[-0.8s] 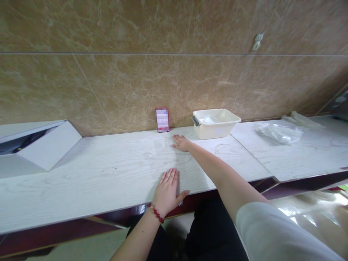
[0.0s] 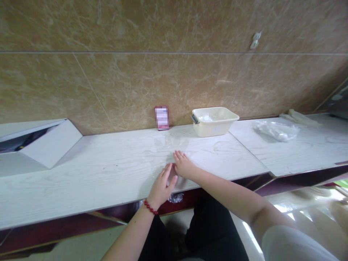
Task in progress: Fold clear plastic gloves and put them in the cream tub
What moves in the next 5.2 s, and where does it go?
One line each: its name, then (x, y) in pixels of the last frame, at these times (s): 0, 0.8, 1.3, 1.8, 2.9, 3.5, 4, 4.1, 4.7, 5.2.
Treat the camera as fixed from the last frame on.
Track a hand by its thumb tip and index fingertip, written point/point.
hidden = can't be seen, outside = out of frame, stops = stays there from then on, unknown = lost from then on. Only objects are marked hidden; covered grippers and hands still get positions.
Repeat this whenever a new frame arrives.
left hand: (176, 178)/(173, 164) (172, 166)/(174, 158) (174, 162)/(177, 154) unknown

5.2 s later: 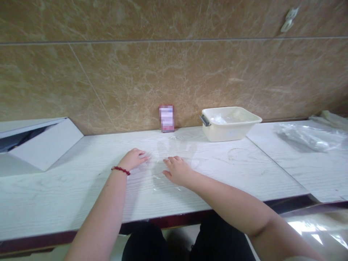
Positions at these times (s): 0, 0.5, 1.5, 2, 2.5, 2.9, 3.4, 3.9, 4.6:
left hand: (149, 158)/(146, 155) (150, 160)/(148, 153) (153, 155)/(152, 154) (156, 153)/(151, 145) (162, 157)/(157, 147) (163, 160)/(160, 149) (154, 155)/(155, 154) (157, 164)/(159, 159) (157, 171)/(159, 159)
right hand: (164, 172)/(164, 160) (167, 171)/(165, 162) (164, 173)/(160, 166) (163, 171)/(159, 165) (166, 160)/(163, 149) (167, 160)/(162, 150) (172, 158)/(167, 160) (174, 160)/(169, 163) (177, 158)/(172, 160)

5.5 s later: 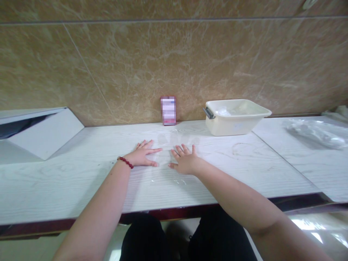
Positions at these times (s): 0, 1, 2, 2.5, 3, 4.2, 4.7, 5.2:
clear plastic glove: (170, 157) (172, 155) (177, 153) (179, 153) stops
right hand: (168, 164)/(171, 150) (199, 138)/(202, 136) (195, 134)/(192, 129) (190, 137)/(187, 131) (186, 140)/(184, 134) (191, 148)/(188, 143) (190, 151)/(187, 144) (191, 152)/(186, 144)

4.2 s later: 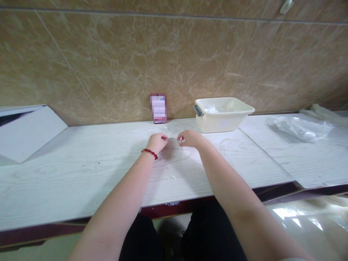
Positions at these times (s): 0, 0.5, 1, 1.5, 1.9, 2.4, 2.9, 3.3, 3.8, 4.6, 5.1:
left hand: (166, 140)/(168, 139) (167, 142)/(168, 138) (166, 142)/(168, 138) (165, 141)/(167, 137) (177, 152)/(178, 148) (174, 150)/(173, 146) (173, 147)/(173, 144) (172, 147)/(171, 143) (165, 142)/(161, 137) (177, 152)/(181, 149) (173, 151)/(175, 148)
right hand: (180, 145)/(178, 141) (179, 148)/(176, 142) (180, 149)/(176, 142) (180, 150)/(176, 142) (180, 150)/(176, 142) (181, 151)/(177, 142) (181, 151)/(177, 142) (182, 152)/(177, 143) (183, 149)/(178, 140) (181, 150)/(176, 142) (183, 152)/(179, 142)

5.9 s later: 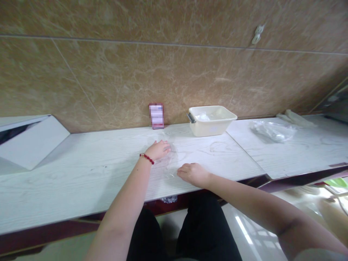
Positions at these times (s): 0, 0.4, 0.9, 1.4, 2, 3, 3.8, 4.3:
clear plastic glove: (166, 161) (167, 163) (168, 169) (169, 174) (169, 177) (166, 188) (164, 165) (163, 160)
left hand: (171, 151)/(172, 146) (176, 159)/(179, 154) (177, 170)/(181, 164) (149, 217)/(159, 181) (154, 200)/(163, 190) (154, 206)/(164, 187) (152, 164)/(153, 165) (154, 157)/(153, 159)

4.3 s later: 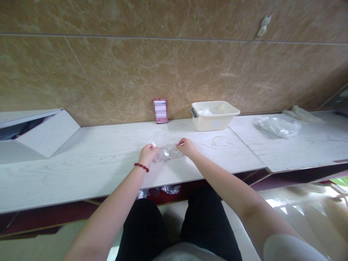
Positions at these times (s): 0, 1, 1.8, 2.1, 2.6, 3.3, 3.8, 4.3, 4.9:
left hand: (158, 149)/(157, 150) (158, 154)/(151, 148) (156, 155)/(151, 150) (159, 155)/(153, 150) (157, 155)/(154, 150) (159, 159)/(155, 153) unknown

